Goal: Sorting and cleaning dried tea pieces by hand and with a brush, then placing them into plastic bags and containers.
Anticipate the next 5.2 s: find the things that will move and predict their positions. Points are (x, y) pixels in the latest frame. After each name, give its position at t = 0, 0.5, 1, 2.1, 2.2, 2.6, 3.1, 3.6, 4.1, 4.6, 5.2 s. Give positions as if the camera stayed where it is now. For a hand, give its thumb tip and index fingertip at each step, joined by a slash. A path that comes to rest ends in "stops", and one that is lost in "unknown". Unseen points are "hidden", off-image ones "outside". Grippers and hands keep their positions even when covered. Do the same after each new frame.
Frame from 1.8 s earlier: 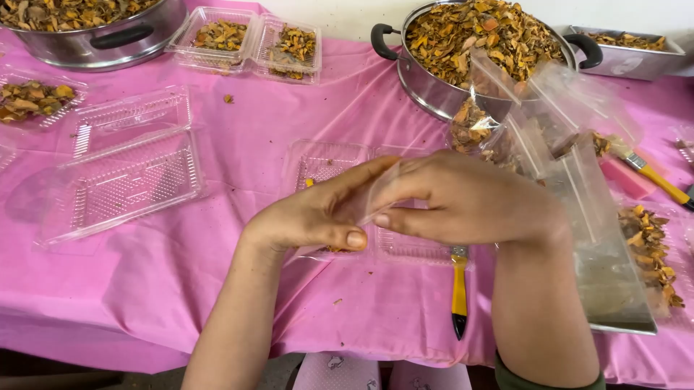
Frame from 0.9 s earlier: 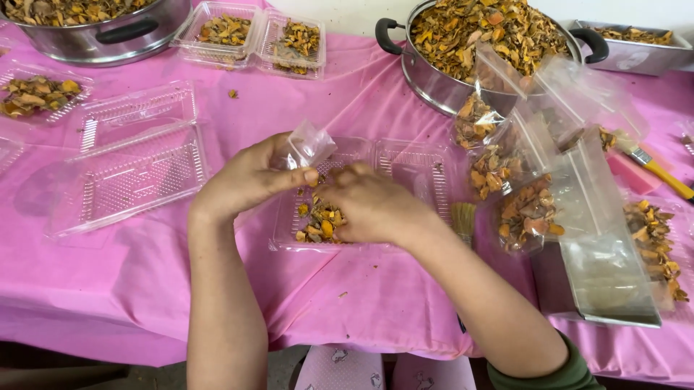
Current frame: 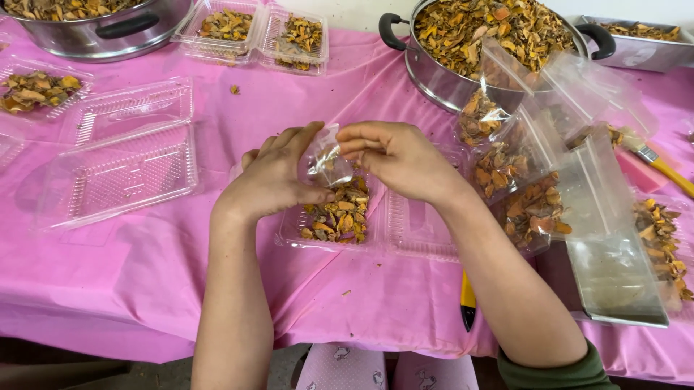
clear zip plastic bag: (320, 165) (291, 154) (326, 181) (331, 165) (326, 161) (255, 136) (309, 173) (327, 178) (331, 168) (292, 169) (302, 179)
portion of dried tea pieces: (337, 210) (326, 212) (346, 216) (344, 216) (344, 216) (332, 212) (337, 222) (363, 157) (344, 208) (263, 213) (266, 219)
left hand: (327, 203)/(318, 126) (298, 190)/(290, 114) (323, 216)/(324, 151) (333, 212)/(328, 127) (340, 208)/(330, 124) (270, 169)/(260, 73) (315, 209)/(304, 140) (325, 215)/(322, 146) (346, 212)/(329, 128) (314, 194)/(319, 124) (332, 204)/(314, 145)
right hand: (368, 161)/(333, 133) (348, 229)/(317, 196) (356, 188)/(340, 154) (367, 137)/(361, 124) (380, 126)/(377, 109) (349, 245)/(313, 187) (352, 238)/(333, 216) (355, 176)/(343, 149) (358, 154)/(339, 116) (377, 230)/(343, 190) (362, 216)/(356, 212)

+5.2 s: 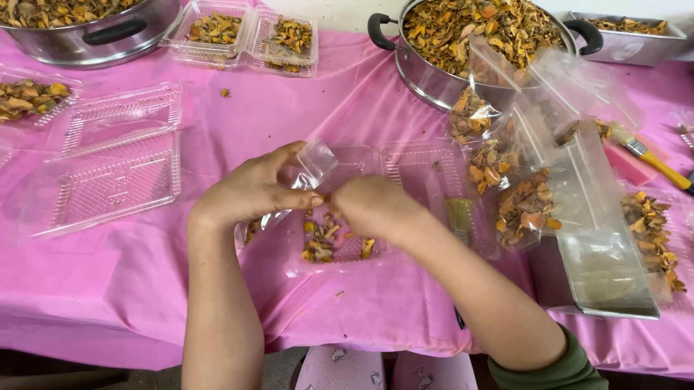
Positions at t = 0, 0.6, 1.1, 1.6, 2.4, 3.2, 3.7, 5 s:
clear zip plastic bag: (293, 182) (340, 160) (278, 132) (291, 181) (289, 177) (287, 177) stops
portion of dried tea pieces: (256, 223) (348, 154) (276, 189) (271, 207) (266, 207) (264, 208) (264, 208) (258, 208)
left hand: (322, 206)/(304, 148) (349, 200)/(330, 121) (307, 152)/(265, 74) (328, 169)/(334, 143) (317, 164)/(313, 135) (325, 162)/(317, 134) (317, 162)/(311, 138) (325, 164)/(319, 140)
right hand: (355, 217)/(349, 214) (364, 160)/(339, 124) (369, 146)/(352, 140) (308, 258)/(300, 217) (410, 202)/(402, 200) (341, 228)/(318, 217) (401, 228)/(393, 215) (348, 229)/(338, 218)

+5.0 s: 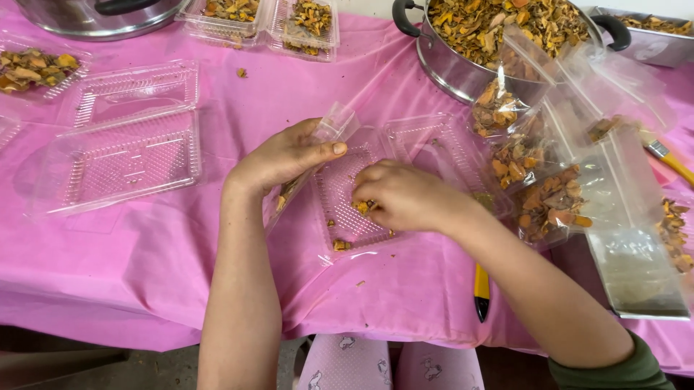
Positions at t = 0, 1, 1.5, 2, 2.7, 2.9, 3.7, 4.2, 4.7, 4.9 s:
clear zip plastic bag: (309, 160) (312, 161) (334, 144) (311, 156) (313, 173) (315, 180) (316, 178) (314, 176) stops
left hand: (357, 150)/(345, 126) (355, 153)/(340, 117) (363, 186)/(350, 99) (341, 160)/(334, 113) (342, 168)/(341, 143) (357, 180)/(355, 139) (349, 179)/(354, 139) (352, 176)/(356, 139) (346, 165)/(350, 137) (346, 165)/(347, 140)
right hand: (370, 218)/(360, 207) (388, 204)/(379, 211) (361, 133)/(354, 96) (396, 159)/(369, 136) (387, 210)/(382, 215) (397, 164)/(386, 160) (419, 225)/(413, 211) (380, 226)/(364, 210) (322, 245)/(323, 210) (325, 238)/(325, 227)

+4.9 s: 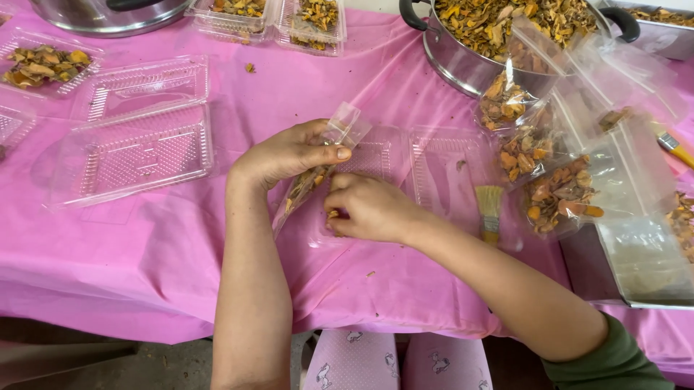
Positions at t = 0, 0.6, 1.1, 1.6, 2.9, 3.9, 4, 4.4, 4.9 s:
left hand: (354, 155)/(354, 132) (353, 149)/(348, 130) (355, 161)/(352, 132) (341, 176)/(357, 120) (352, 176)/(368, 142) (355, 168)/(355, 132) (356, 168)/(355, 136) (355, 164)/(355, 134) (348, 167)/(352, 136)
right hand: (332, 230)/(332, 219) (386, 219)/(356, 213) (385, 180)/(378, 180) (402, 95)/(387, 80) (386, 115)/(379, 110) (391, 207)/(391, 209) (391, 208)/(391, 209) (386, 219)/(384, 210) (400, 176)/(383, 172)

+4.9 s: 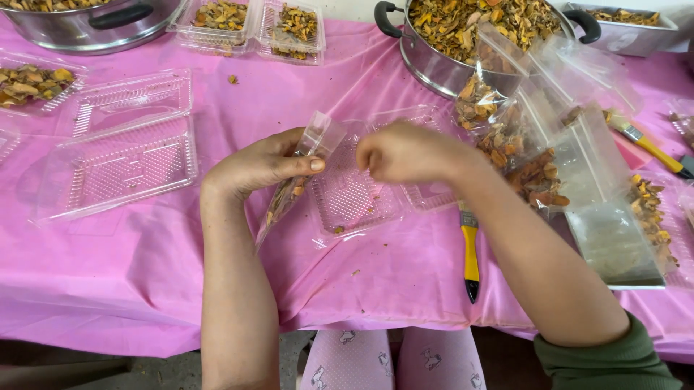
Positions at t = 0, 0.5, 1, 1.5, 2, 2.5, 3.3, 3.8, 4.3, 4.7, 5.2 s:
clear zip plastic bag: (299, 175) (309, 177) (346, 186) (366, 155) (392, 114) (337, 122) (364, 142) (372, 150) (375, 151) (384, 115) (376, 119)
portion of dried tea pieces: (285, 197) (304, 199) (341, 208) (352, 181) (372, 134) (319, 152) (359, 160) (372, 165) (375, 166) (396, 136) (388, 138)
left hand: (328, 168)/(332, 140) (285, 179)/(353, 123) (296, 169)/(380, 133) (264, 122)/(330, 90) (248, 92)/(282, 64) (334, 105)/(342, 94) (349, 106)/(353, 101) (363, 113)/(363, 110) (359, 112)/(356, 111) (335, 106)/(341, 108) (347, 109)/(350, 113)
right hand: (380, 175)/(363, 172) (330, 100)/(334, 124) (349, 135)/(365, 139) (405, 45)/(450, 55) (375, 39)/(447, 50) (386, 23)/(396, 4) (368, 105)/(362, 100) (362, 123)/(356, 112) (375, 118)/(370, 115) (411, 71)/(405, 69) (397, 83)/(391, 90)

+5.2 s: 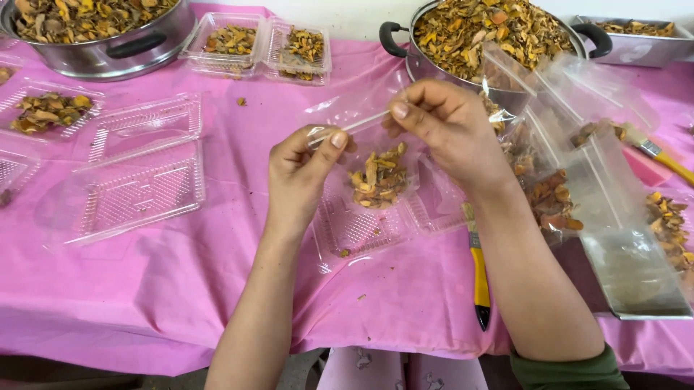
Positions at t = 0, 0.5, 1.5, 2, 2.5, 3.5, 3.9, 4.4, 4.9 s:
clear zip plastic bag: (371, 152) (372, 156) (508, 118) (507, 127) stops
clear plastic clamshell container: (396, 195) (396, 195) (343, 181) (328, 156) (286, 125) (325, 146) (324, 109) (383, 95) (390, 117)
portion of dried tea pieces: (378, 178) (379, 186) (487, 140) (497, 147) (497, 147) (497, 147) (497, 147) (497, 147) hidden
left hand: (344, 137)/(348, 140) (334, 129)/(344, 131) (256, 168)/(245, 161) (256, 147)/(231, 132) (207, 129)/(189, 115) (258, 147)/(243, 132) (245, 128)/(229, 119) (304, 128)/(306, 129) (326, 145)/(334, 146)
right hand: (393, 111)/(388, 117) (384, 109)/(384, 123) (559, 71)/(556, 46) (382, 149)/(395, 133) (370, 138)/(372, 133) (406, 96)/(400, 78) (380, 102)/(377, 109) (421, 80)/(446, 90) (444, 62)/(423, 77)

